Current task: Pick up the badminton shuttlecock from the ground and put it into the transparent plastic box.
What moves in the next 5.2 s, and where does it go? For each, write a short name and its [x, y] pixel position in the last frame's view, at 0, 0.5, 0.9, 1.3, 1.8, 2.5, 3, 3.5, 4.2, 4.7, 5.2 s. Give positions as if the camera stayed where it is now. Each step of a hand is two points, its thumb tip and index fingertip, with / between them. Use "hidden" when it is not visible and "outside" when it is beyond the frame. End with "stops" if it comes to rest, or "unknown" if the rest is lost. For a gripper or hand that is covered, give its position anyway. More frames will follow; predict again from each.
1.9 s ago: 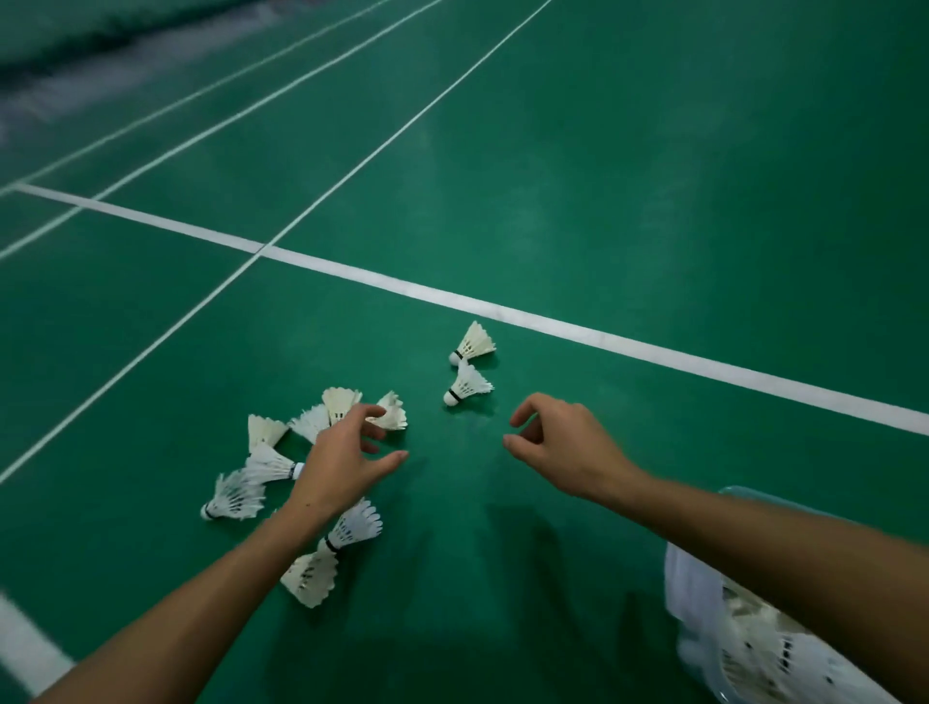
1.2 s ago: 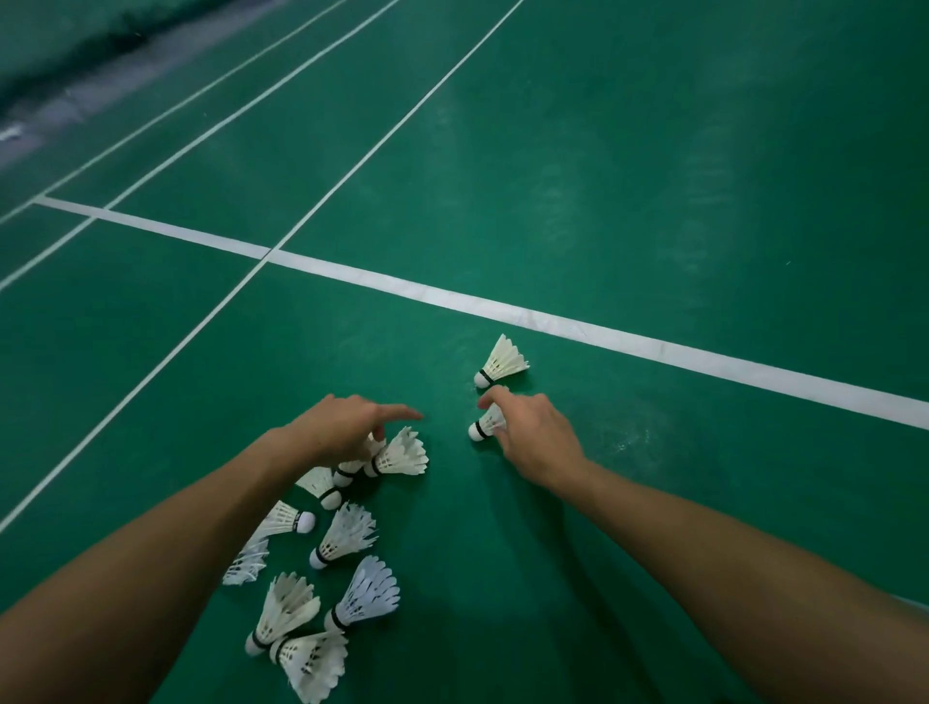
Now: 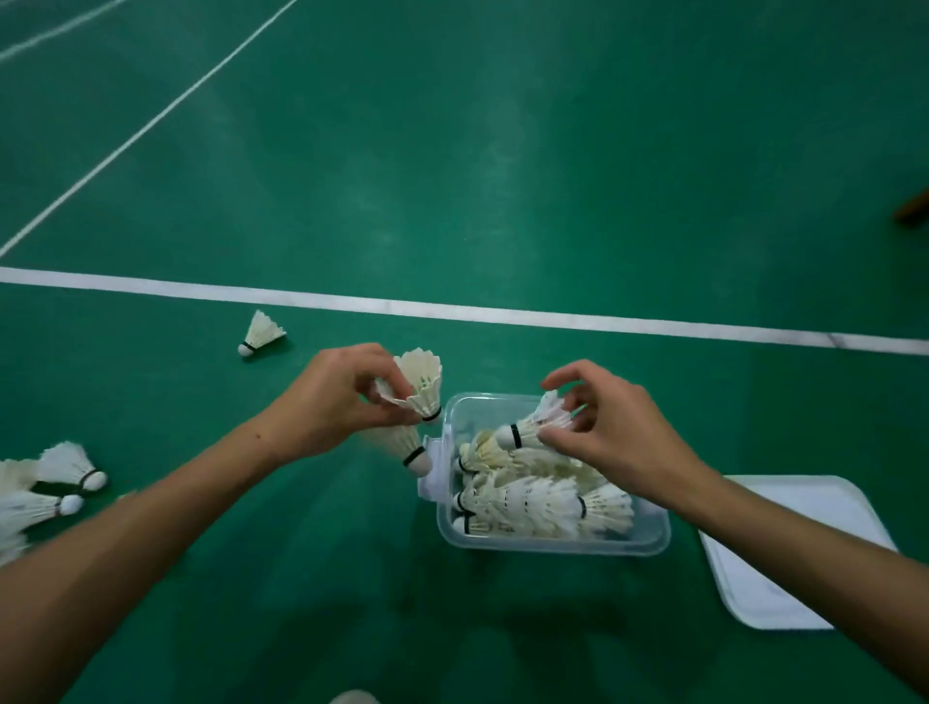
white feather shuttlecock: [533, 424] [493, 506] [493, 509] [506, 506] [506, 506] hidden hidden hidden hidden hidden hidden
cream feather shuttlecock: [417, 382] [447, 416] [464, 422] [499, 428] [506, 436] [523, 500] [500, 504] [526, 499] [526, 499] [519, 506] [517, 517]
cream feather shuttlecock: [402, 444] [434, 471] [443, 474] [459, 470] [471, 471] [463, 441] [462, 455] [496, 449] [583, 440] [569, 488] [551, 509]
left hand: [416, 420]/[405, 403] [444, 452]/[437, 440] [456, 457]/[452, 442] [482, 453]/[481, 438] [495, 450]/[501, 433] [478, 431]/[479, 393] [486, 441]/[488, 402] [521, 439]/[528, 383] [529, 461]/[534, 397] [494, 528]/[509, 463] [504, 542]/[507, 480]
right hand: [541, 435]/[545, 392] [497, 515]/[498, 482] [492, 533]/[500, 488] [539, 459]/[551, 429] [521, 450]/[528, 413] [540, 521]/[550, 496] [515, 514]/[521, 487] [554, 474]/[568, 439] [608, 469]/[612, 422] [585, 516]/[584, 471] [558, 543]/[554, 486]

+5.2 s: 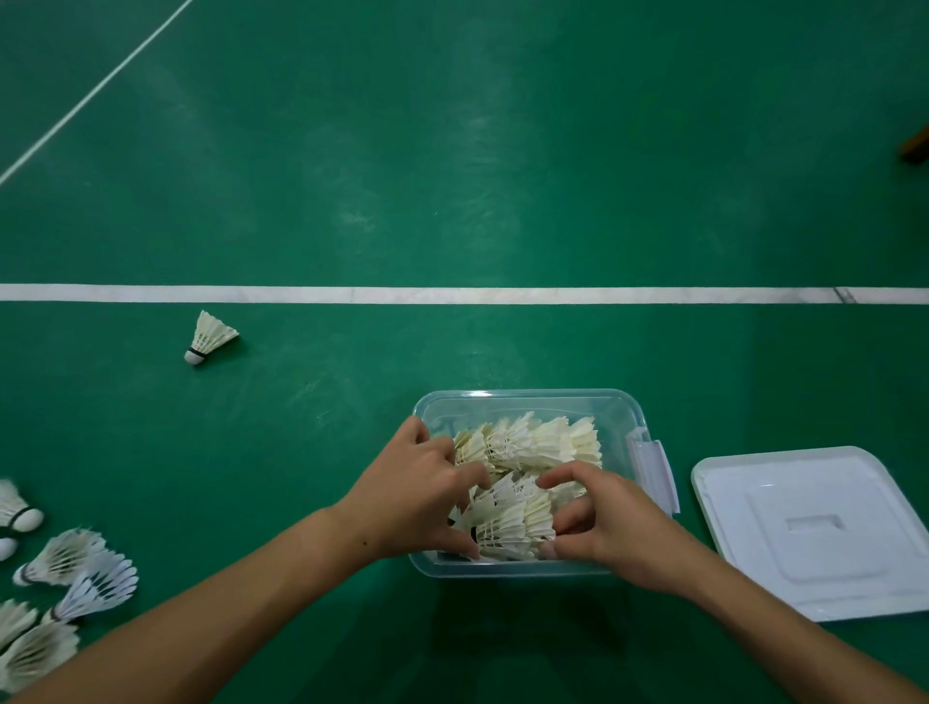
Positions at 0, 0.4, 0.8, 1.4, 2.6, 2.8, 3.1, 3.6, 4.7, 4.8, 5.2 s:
bluish-white feather shuttlecock: [99, 585] [99, 585] [99, 585] [99, 585] [93, 578] [105, 575] [111, 561] [252, 453] [586, 511] [574, 509] [555, 508]
cream feather shuttlecock: [36, 655] [36, 655] [36, 655] hidden [31, 637] [28, 626] [28, 615] [163, 490] [479, 464] [482, 463] [500, 461]
cream feather shuttlecock: [13, 621] [13, 621] [13, 621] [13, 621] outside outside outside [135, 450] [455, 408] [455, 406] [471, 398]
left hand: [481, 558]/[483, 483] [481, 552]/[486, 465] [439, 489]/[419, 431] [104, 610]/[85, 569] [11, 691]/[27, 621] outside/[22, 602] outside/[14, 599] [154, 532]/[155, 467] [461, 494]/[476, 433] [461, 493]/[476, 432] [477, 484]/[493, 429]
right hand: [542, 555]/[536, 488] [561, 520]/[553, 459] [497, 468]/[498, 429] [201, 549]/[214, 514] [96, 572]/[89, 534] [105, 567]/[102, 529] [110, 554]/[106, 516] [248, 457]/[237, 408] [584, 528]/[586, 480] [568, 530]/[570, 476] [554, 536]/[552, 472]

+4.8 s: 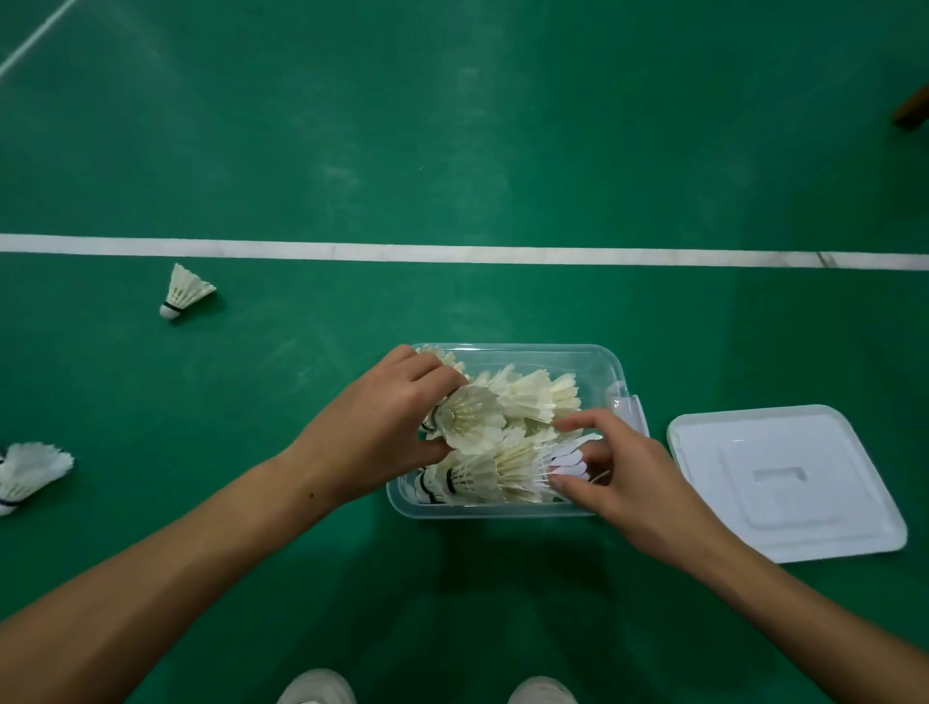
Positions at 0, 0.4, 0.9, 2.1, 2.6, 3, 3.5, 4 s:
bluish-white feather shuttlecock: [559, 463] [539, 462] [544, 476] stops
cream feather shuttlecock: [469, 417] [489, 414] [499, 389] [588, 460] [579, 464] [587, 469] [587, 469] hidden
cream feather shuttlecock: [443, 361] [459, 353] hidden [483, 382] [508, 384] [532, 386] [579, 405] [644, 452]
left hand: [448, 446]/[463, 387] [464, 438]/[481, 384] [507, 411]/[500, 365] [467, 402]/[490, 371] [514, 424]/[506, 422] [541, 423]/[532, 421] [592, 433]/[605, 355] [596, 489]/[604, 411]
right hand: [552, 482]/[555, 431] [539, 487]/[538, 427] [514, 435]/[523, 366] [602, 489]/[612, 438] [572, 492]/[572, 429] [625, 446]/[623, 392] [590, 445]/[595, 396] [659, 483]/[668, 438]

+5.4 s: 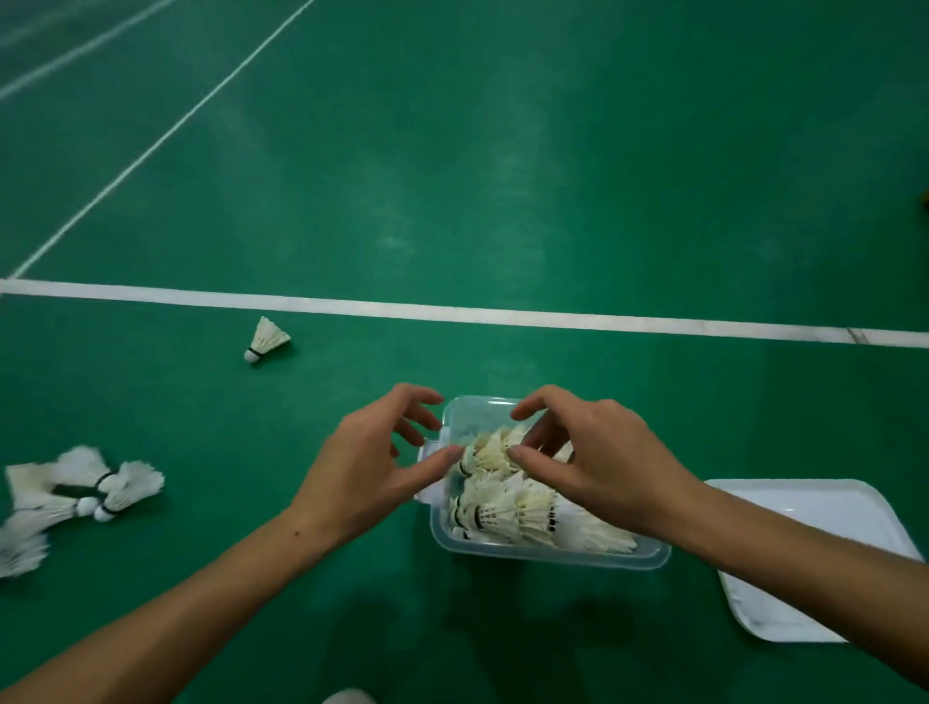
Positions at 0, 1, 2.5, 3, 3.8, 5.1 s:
white feather shuttlecock: [129, 488] [95, 487] [438, 402] [501, 443] [464, 460] hidden
white feather shuttlecock: [52, 509] [52, 509] [405, 371] [444, 378] [429, 415] [503, 439]
frayed white shuttlecock: [20, 549] outside [335, 384] [425, 398] [396, 424] [436, 408]
left hand: [463, 452]/[441, 405] [10, 576]/outside [393, 431]/[390, 367] [449, 432]/[438, 376] [432, 463]/[428, 409] [456, 453]/[473, 383]
right hand: [507, 447]/[512, 418] [97, 489]/[104, 462] [449, 413]/[450, 358] [516, 451]/[521, 414] [459, 472]/[469, 428] [517, 448]/[516, 435]

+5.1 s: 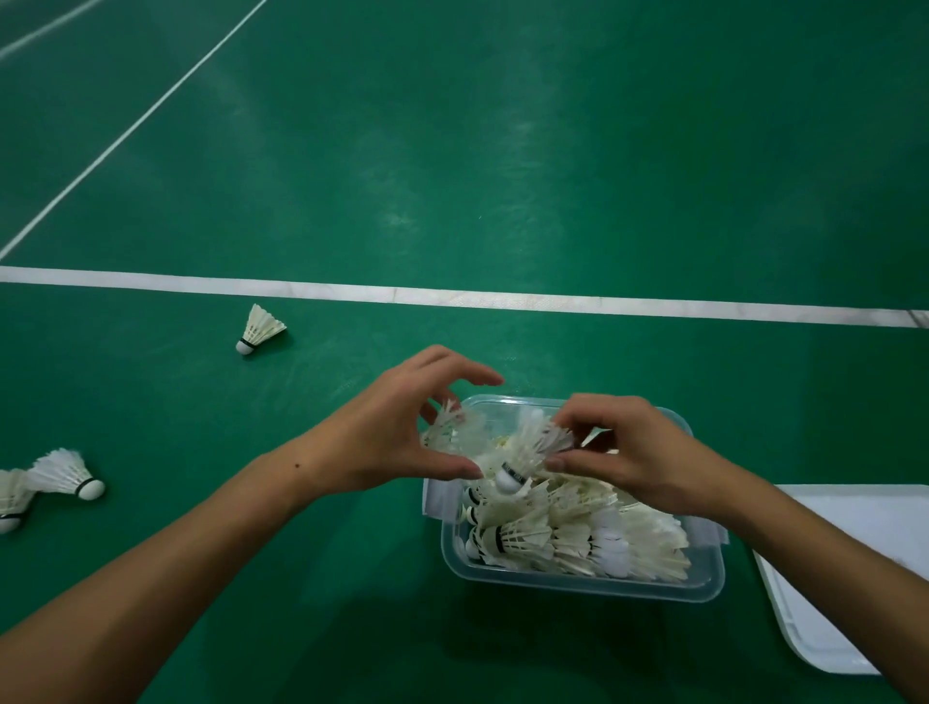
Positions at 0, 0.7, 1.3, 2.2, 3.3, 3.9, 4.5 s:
white feather shuttlecock: [530, 447] [506, 474] hidden hidden hidden hidden hidden
frayed white shuttlecock: [459, 434] [438, 445] [502, 417] [552, 458] hidden hidden hidden
left hand: [477, 470]/[498, 386] [464, 481]/[468, 407] [529, 455]/[530, 360] [507, 512]/[504, 439] [412, 438]/[389, 398] [85, 489]/[56, 465] [15, 490]/[15, 442]
right hand: [550, 462]/[548, 447] [520, 478]/[526, 483] [544, 471]/[531, 423] [572, 487]/[574, 475] [463, 456]/[472, 436] [140, 467]/[160, 453] [113, 421]/[125, 414]

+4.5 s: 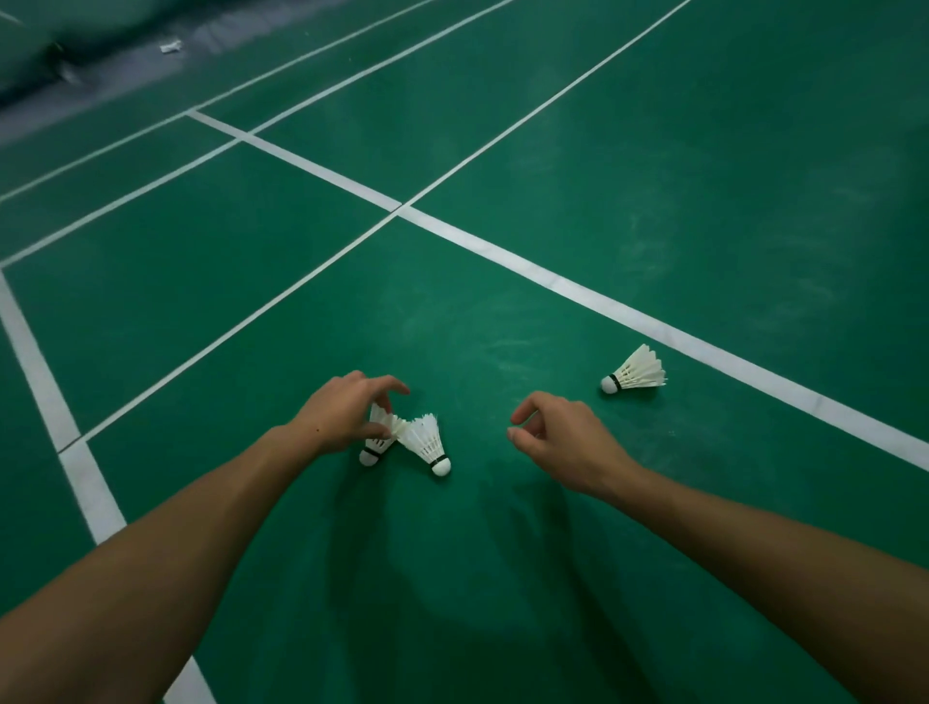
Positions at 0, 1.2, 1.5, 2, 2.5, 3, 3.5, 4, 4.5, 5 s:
cream feather shuttlecock: [634, 372] [637, 394] [759, 464] outside outside outside hidden hidden hidden hidden
white feather shuttlecock: [425, 443] [586, 466] [721, 519] outside outside outside outside hidden outside outside
cream feather shuttlecock: [379, 437] [528, 494] [629, 545] outside outside outside outside outside outside outside
left hand: [394, 436]/[407, 390] [560, 462]/[558, 462] [685, 505]/[676, 507] outside outside outside outside outside outside outside
right hand: [509, 432]/[516, 427] [660, 403]/[650, 397] [803, 485]/[794, 473] unknown

